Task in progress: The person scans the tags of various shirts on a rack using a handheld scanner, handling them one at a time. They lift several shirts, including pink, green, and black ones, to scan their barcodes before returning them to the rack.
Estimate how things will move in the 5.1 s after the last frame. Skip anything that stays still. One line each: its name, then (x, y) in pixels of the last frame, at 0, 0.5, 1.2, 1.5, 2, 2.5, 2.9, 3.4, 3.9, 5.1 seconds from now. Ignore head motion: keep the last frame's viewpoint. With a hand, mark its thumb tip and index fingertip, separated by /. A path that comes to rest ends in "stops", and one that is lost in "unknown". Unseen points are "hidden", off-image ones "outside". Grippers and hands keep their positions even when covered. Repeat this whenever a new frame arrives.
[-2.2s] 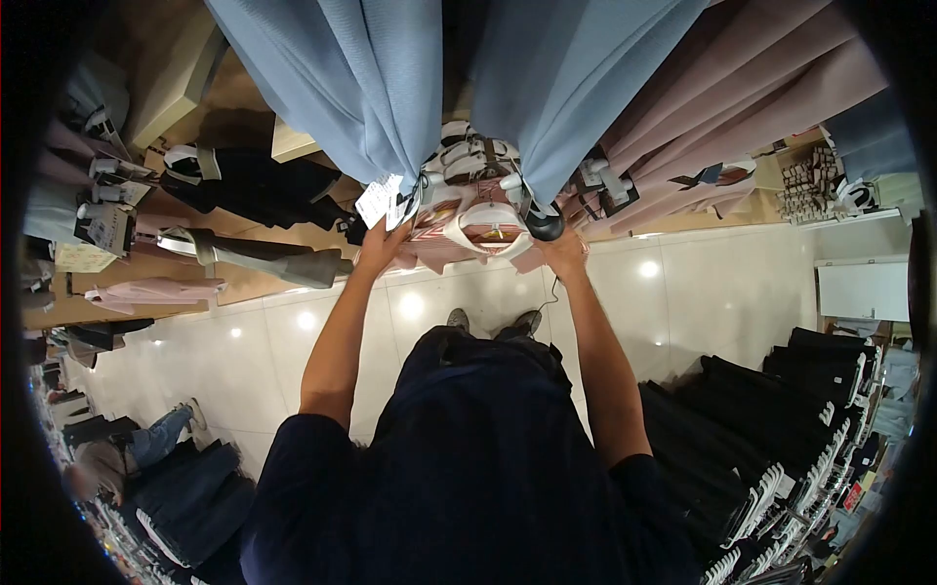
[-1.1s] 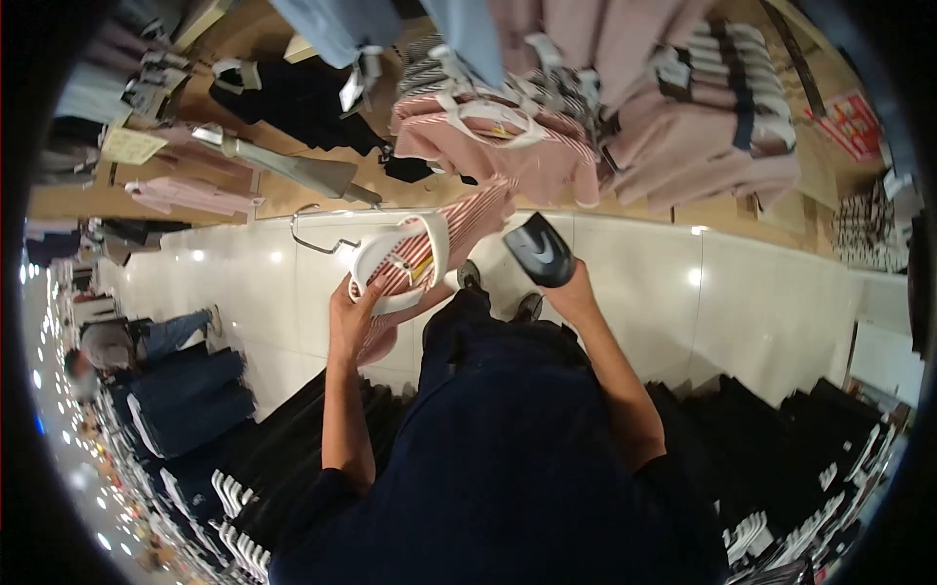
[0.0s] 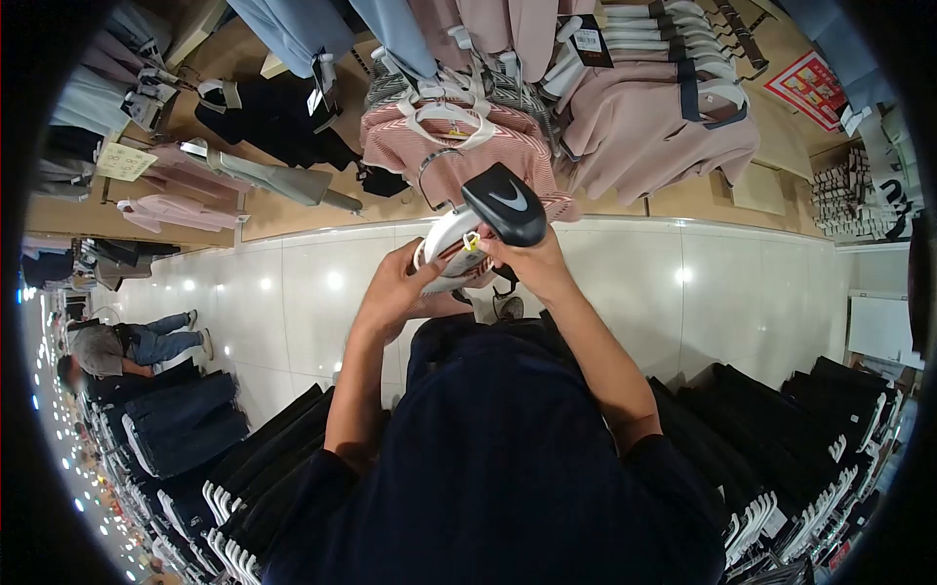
black handheld barcode scanner: (505, 205) (486, 235) (489, 200) (425, 139) (415, 136) (421, 133) (421, 133) (430, 131) (432, 131) (391, 239)
pink striped shirt on hanger: (471, 263) (456, 203) (386, 244) (310, 256) (280, 205) (334, 148) (384, 153) (405, 144) hidden hidden
pink striped shirt on hanger: (447, 161) (447, 161) (447, 161) (447, 161) (414, 172) (414, 189) (415, 181) (430, 159) (415, 160) (449, 145)
pink striped shirt on hanger: hidden hidden hidden hidden hidden hidden hidden hidden (354, 153) (313, 254)
left hand: (445, 262)/(447, 251) (410, 229)/(410, 218) (360, 248)/(345, 252) (295, 227)/(286, 242) (295, 174)/(287, 177) (392, 115)/(385, 102) (414, 117)/(421, 99) (429, 106)/(431, 98) (338, 140)/(339, 132) (256, 245)/(258, 245)
right hand: (482, 245)/(483, 229) (472, 264)/(478, 270) (472, 228)/(482, 226) (434, 147)/(439, 122) (417, 153)/(428, 128) (418, 153)/(434, 125) (415, 154)/(435, 133) (430, 147)/(445, 129) (432, 141)/(447, 125) (390, 258)/(385, 232)

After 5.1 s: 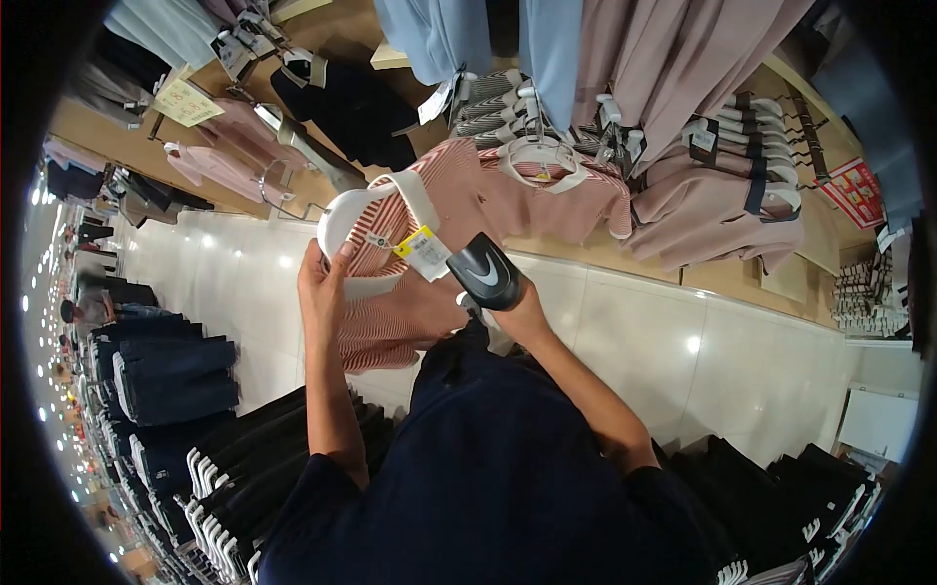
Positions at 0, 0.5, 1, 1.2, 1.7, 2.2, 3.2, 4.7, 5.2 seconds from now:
black handheld barcode scanner: (485, 273) (489, 218) (492, 207) (520, 215) (468, 168) (479, 202) (488, 230) (394, 304) (505, 226)
pink striped shirt on hanger: (407, 271) (420, 258) (397, 190) (364, 179) (357, 149) (429, 164) hidden hidden hidden
black and white striped shirt on hanger: hidden hidden hidden hidden hidden hidden hidden (400, 266) (473, 310)
left hand: (347, 245)/(345, 244) (409, 225)/(395, 226) (376, 168)/(363, 170) (366, 147)/(356, 142) (361, 119)/(359, 104) (457, 147)/(460, 130) (517, 137)/(521, 125) (359, 294)/(353, 289) (464, 304)/(454, 277)
right hand: (479, 292)/(481, 266) (463, 243)/(471, 218) (481, 222)/(490, 205) (514, 229)/(522, 213) (484, 170)/(485, 156) (503, 212)/(501, 200) (495, 248)/(502, 238) (403, 319)/(396, 284) (482, 266)/(487, 254)

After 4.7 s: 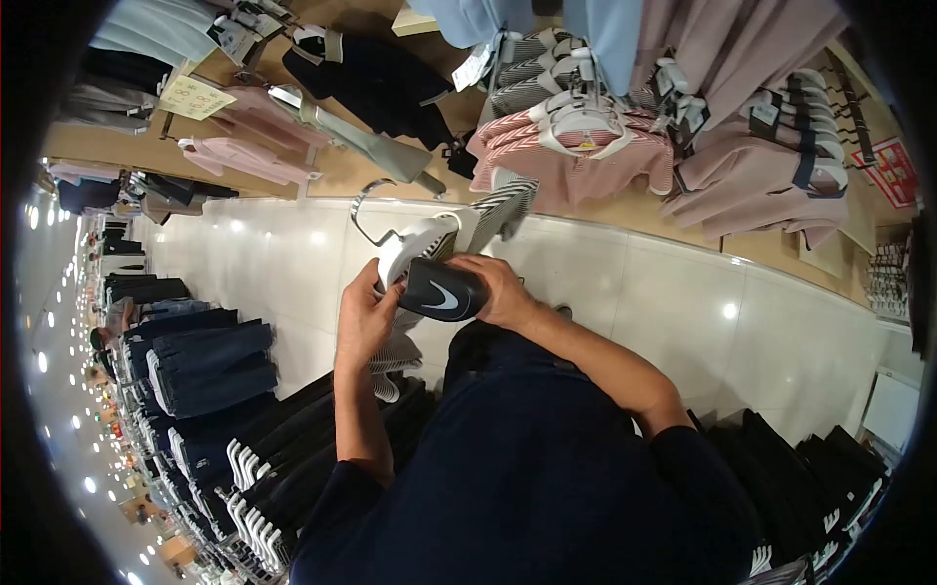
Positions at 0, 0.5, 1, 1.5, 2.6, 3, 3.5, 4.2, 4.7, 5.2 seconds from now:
black handheld barcode scanner: (442, 291) (563, 203) (611, 228) (601, 232) (552, 279) (490, 258) (457, 198) (432, 126) (479, 183) (492, 175)
black and white striped shirt on hanger: (447, 249) (530, 295) (526, 259) (507, 263) (484, 253) (460, 277) (420, 234) (389, 167) (411, 156) (438, 188)
left hand: (403, 282)/(395, 277) (522, 290)/(508, 259) (498, 226)/(496, 215) (477, 235)/(485, 240) (432, 243)/(436, 234) (436, 271)/(440, 254) (404, 213)/(416, 207) (370, 154)/(391, 156) (381, 151)/(400, 151) (416, 170)/(429, 166)
right hand: (452, 306)/(443, 269) (540, 248)/(544, 233) (583, 264)/(590, 239) (584, 262)/(599, 226) (535, 313)/(542, 296) (494, 286)/(495, 246) (448, 223)/(456, 186) (396, 158)/(406, 144) (454, 193)/(477, 154) (482, 207)/(495, 175)

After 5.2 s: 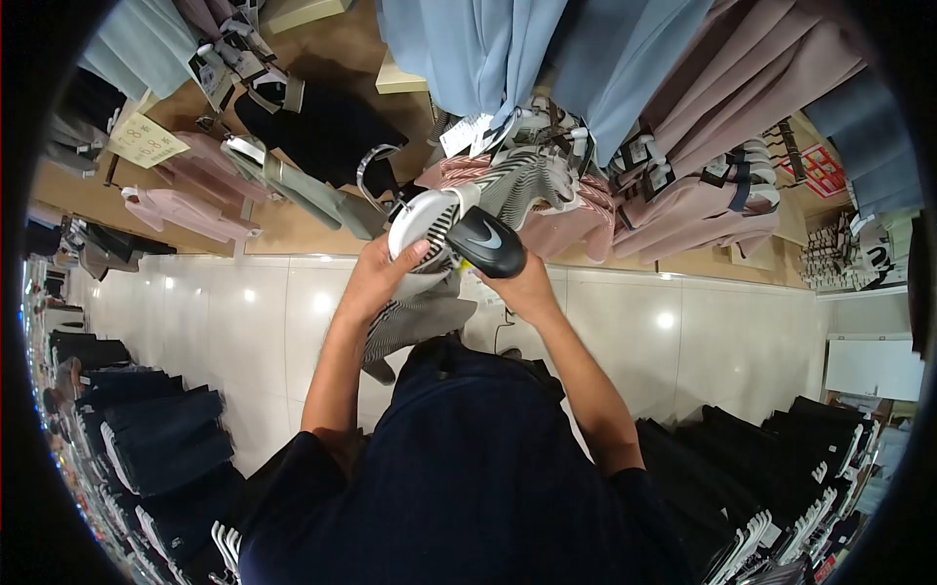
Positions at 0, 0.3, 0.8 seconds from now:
black handheld barcode scanner: (486, 243) (531, 248) (498, 224)
left hand: (424, 244)/(428, 237) (433, 257)/(437, 250) (439, 253)/(446, 248)
right hand: (479, 274)/(488, 243) (485, 289)/(493, 255) (474, 259)/(481, 218)

